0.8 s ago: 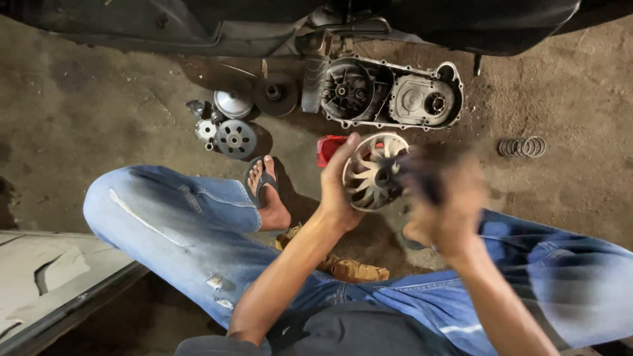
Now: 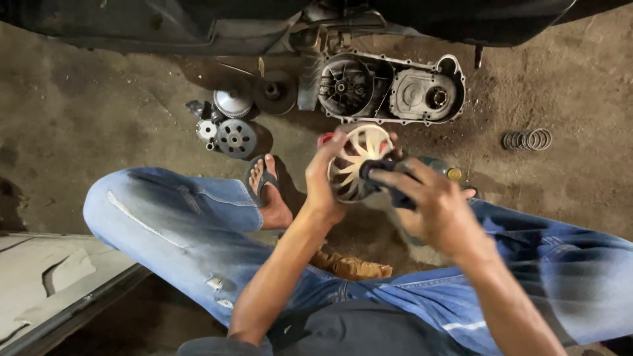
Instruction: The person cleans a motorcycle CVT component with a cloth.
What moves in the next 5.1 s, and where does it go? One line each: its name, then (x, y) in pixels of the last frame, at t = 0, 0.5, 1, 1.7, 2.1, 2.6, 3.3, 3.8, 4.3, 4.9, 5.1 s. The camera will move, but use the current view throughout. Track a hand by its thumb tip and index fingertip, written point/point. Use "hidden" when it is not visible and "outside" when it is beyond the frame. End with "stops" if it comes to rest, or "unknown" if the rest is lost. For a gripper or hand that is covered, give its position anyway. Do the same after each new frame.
round finned CVT pulley fan plate: (362, 163) (371, 179) (385, 173) (391, 185) (386, 177) (372, 167) (378, 160) (356, 165) (370, 160) (363, 152) (362, 151)
dark cleaning cloth: (388, 181) (386, 146) (427, 162) (405, 171) (413, 170) (407, 161) (413, 167) (373, 171) (407, 149) (384, 166) (423, 170)
left hand: (338, 134)/(373, 124) (344, 133)/(383, 134) (360, 145)/(384, 130) (386, 160)/(379, 162) (365, 150)/(367, 157) (334, 148)/(329, 134) (342, 138)/(356, 140) (322, 134)/(374, 132) (332, 134)/(385, 117) (328, 130)/(381, 105) (327, 124)/(388, 107)
right hand: (394, 199)/(381, 170) (395, 167)/(386, 138) (422, 158)/(418, 141) (403, 169)/(394, 148) (413, 160)/(410, 133) (404, 160)/(406, 130) (411, 162)/(416, 135) (378, 187)/(372, 164) (411, 156)/(412, 126) (376, 194)/(363, 174) (424, 162)/(422, 152)

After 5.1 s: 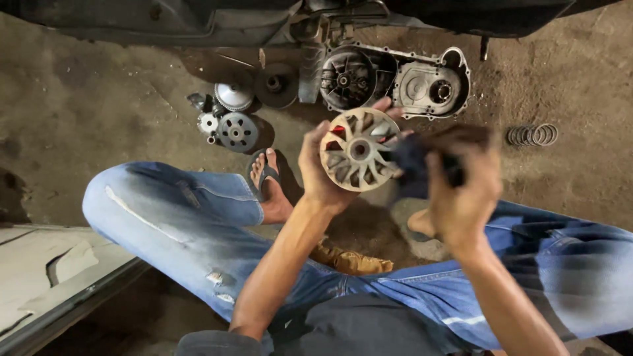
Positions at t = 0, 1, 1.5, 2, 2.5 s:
round finned CVT pulley fan plate: (360, 149) (358, 151) (361, 153) (367, 154) (374, 158)
dark cleaning cloth: (421, 168) (430, 153) (355, 203) (354, 181) (420, 143)
left hand: (324, 122)/(386, 105) (314, 115)/(372, 103) (321, 128)/(372, 107) (337, 129)/(385, 115) (342, 127)/(391, 117)
right hand: (423, 160)/(420, 150) (431, 155)/(433, 130) (366, 226)/(341, 196) (360, 191)/(353, 152) (413, 156)/(423, 116)

